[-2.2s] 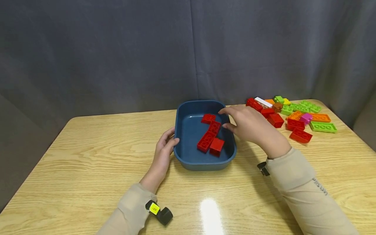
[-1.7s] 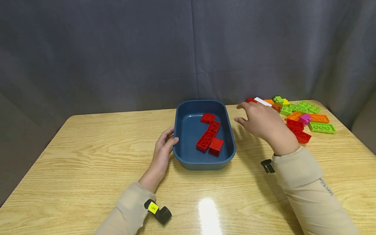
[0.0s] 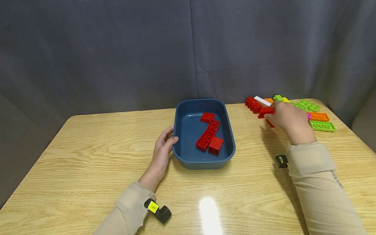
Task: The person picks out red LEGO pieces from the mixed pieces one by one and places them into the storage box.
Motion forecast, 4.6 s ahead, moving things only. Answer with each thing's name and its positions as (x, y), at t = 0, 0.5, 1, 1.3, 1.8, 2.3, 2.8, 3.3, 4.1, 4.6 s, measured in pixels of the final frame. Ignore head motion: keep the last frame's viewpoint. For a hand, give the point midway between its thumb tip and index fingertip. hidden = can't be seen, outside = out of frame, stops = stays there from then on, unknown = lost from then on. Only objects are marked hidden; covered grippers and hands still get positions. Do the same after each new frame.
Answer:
red square brick: (270, 123) (270, 123) (271, 123) (270, 122) (269, 121) (267, 124) (263, 121) (257, 118) (244, 113) (232, 111)
right hand: (265, 115) (266, 115) (267, 117) (267, 116) (269, 122) (264, 125) (261, 122) (254, 119) (239, 113) (228, 111)

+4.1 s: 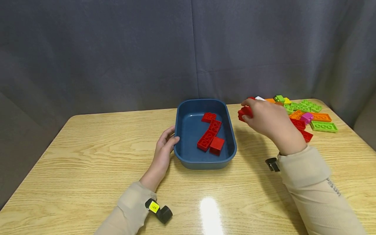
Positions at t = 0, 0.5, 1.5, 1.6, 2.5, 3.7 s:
red square brick: (245, 114) (233, 111) (219, 121) (218, 123) (217, 128) (221, 129)
right hand: (241, 113) (229, 111) (216, 123) (216, 125) (216, 126) (237, 115)

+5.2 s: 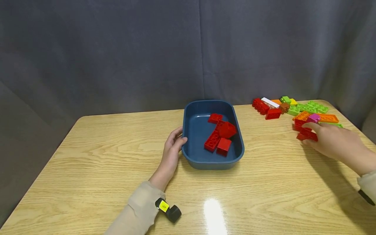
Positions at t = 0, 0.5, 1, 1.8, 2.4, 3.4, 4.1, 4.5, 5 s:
red curved brick: (306, 136) (305, 136) (304, 136) (284, 127) (265, 118) (239, 109) (227, 116) (224, 119) (206, 126)
right hand: (297, 135) (296, 137) (294, 137) (275, 127) (259, 120) (232, 109) (221, 116) (219, 119) (222, 118)

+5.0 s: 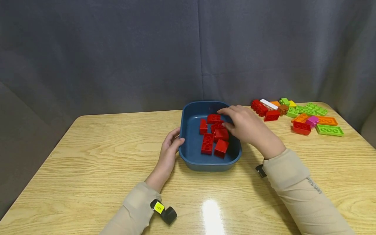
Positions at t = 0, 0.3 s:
right hand: (220, 119) (227, 116)

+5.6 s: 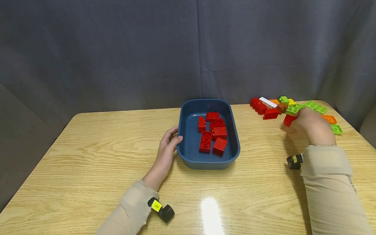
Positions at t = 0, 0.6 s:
red rectangular brick: (290, 120) (284, 108)
right hand: (289, 127) (285, 112)

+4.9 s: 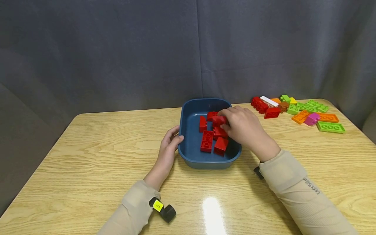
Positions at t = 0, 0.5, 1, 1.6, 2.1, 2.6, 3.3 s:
right hand: (220, 121) (223, 116) (233, 109) (245, 107) (258, 104) (263, 108) (264, 109)

